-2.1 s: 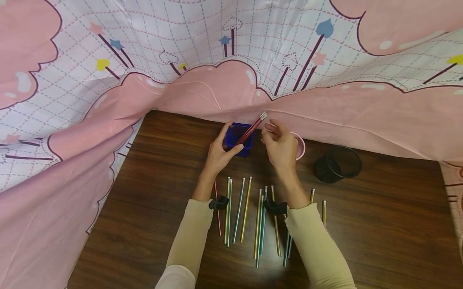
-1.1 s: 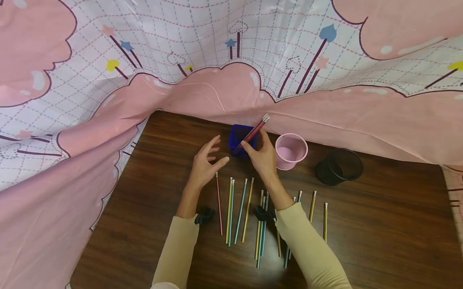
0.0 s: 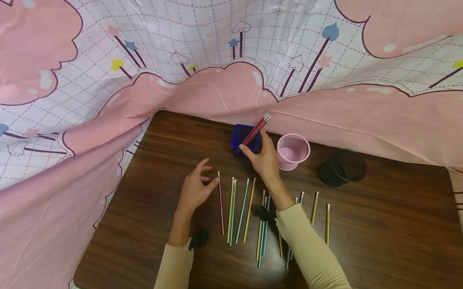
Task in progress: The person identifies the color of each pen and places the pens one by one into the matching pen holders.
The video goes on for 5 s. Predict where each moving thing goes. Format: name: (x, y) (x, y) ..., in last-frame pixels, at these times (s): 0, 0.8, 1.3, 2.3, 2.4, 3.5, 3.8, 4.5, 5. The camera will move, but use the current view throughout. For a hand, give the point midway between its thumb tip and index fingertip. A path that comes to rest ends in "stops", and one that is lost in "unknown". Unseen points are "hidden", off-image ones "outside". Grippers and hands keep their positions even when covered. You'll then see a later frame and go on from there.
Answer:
red pencil: (221, 203) (221, 203) (218, 205) (219, 196) (219, 193) (224, 164) (222, 146) (224, 124) (226, 114)
left hand: (218, 169) (225, 184) (223, 186) (223, 176) (223, 173) (224, 145) (222, 126) (218, 105) (219, 100)

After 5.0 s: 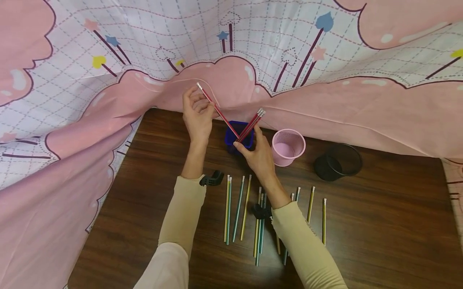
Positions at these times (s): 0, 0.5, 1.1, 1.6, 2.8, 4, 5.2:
red pencil: (218, 112) (226, 135) (229, 133) stops
left hand: (210, 96) (220, 108) (221, 111) (216, 119) (207, 126) (207, 154) (222, 178)
right hand: (247, 133) (248, 134) (252, 136) (255, 141) (288, 131) (298, 133) (292, 140)

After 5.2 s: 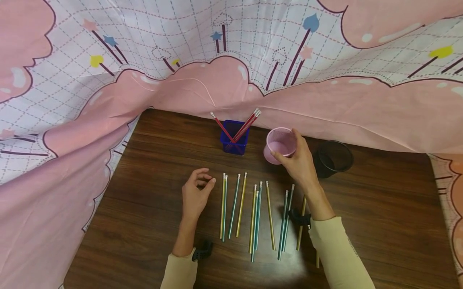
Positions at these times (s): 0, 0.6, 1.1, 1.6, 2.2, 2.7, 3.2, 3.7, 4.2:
yellow pencil: (223, 206) (223, 206) (219, 207) (220, 203) (221, 198) (228, 183) (241, 169) (244, 153) (247, 142)
left hand: (215, 175) (223, 186) (226, 187) (223, 192) (224, 182) (235, 166) (245, 153) (245, 139) (248, 128)

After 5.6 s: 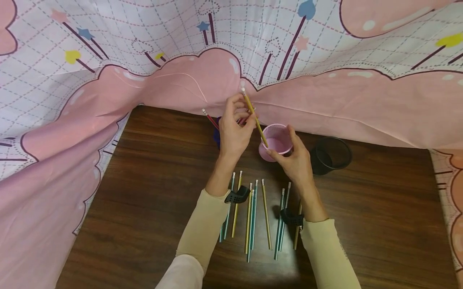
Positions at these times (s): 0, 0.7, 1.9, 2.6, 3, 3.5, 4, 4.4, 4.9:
yellow pencil: (255, 118) (266, 135) stops
left hand: (254, 108) (260, 109) (243, 149) (245, 171) (247, 179) (248, 180) (247, 179) (249, 181) (249, 174)

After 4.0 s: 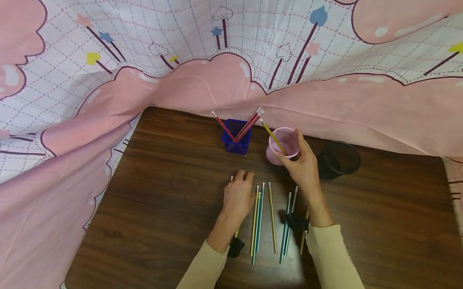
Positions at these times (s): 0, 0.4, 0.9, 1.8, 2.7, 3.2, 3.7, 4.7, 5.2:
yellow pencil: (241, 215) (242, 213) (248, 202) (254, 177) (257, 147) (258, 133) (261, 122) (274, 132) (276, 135)
left hand: (253, 182) (256, 183) (256, 176) (259, 152) (257, 121) (256, 110) (254, 103) (269, 119) (266, 133)

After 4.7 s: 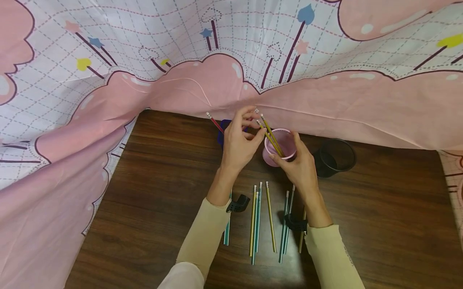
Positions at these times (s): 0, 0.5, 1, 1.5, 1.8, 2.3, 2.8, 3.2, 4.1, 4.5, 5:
left hand: (263, 119) (261, 132) (259, 142) (259, 148) (259, 156) (256, 164) (254, 172) (255, 177) (258, 194) (256, 196) (253, 194)

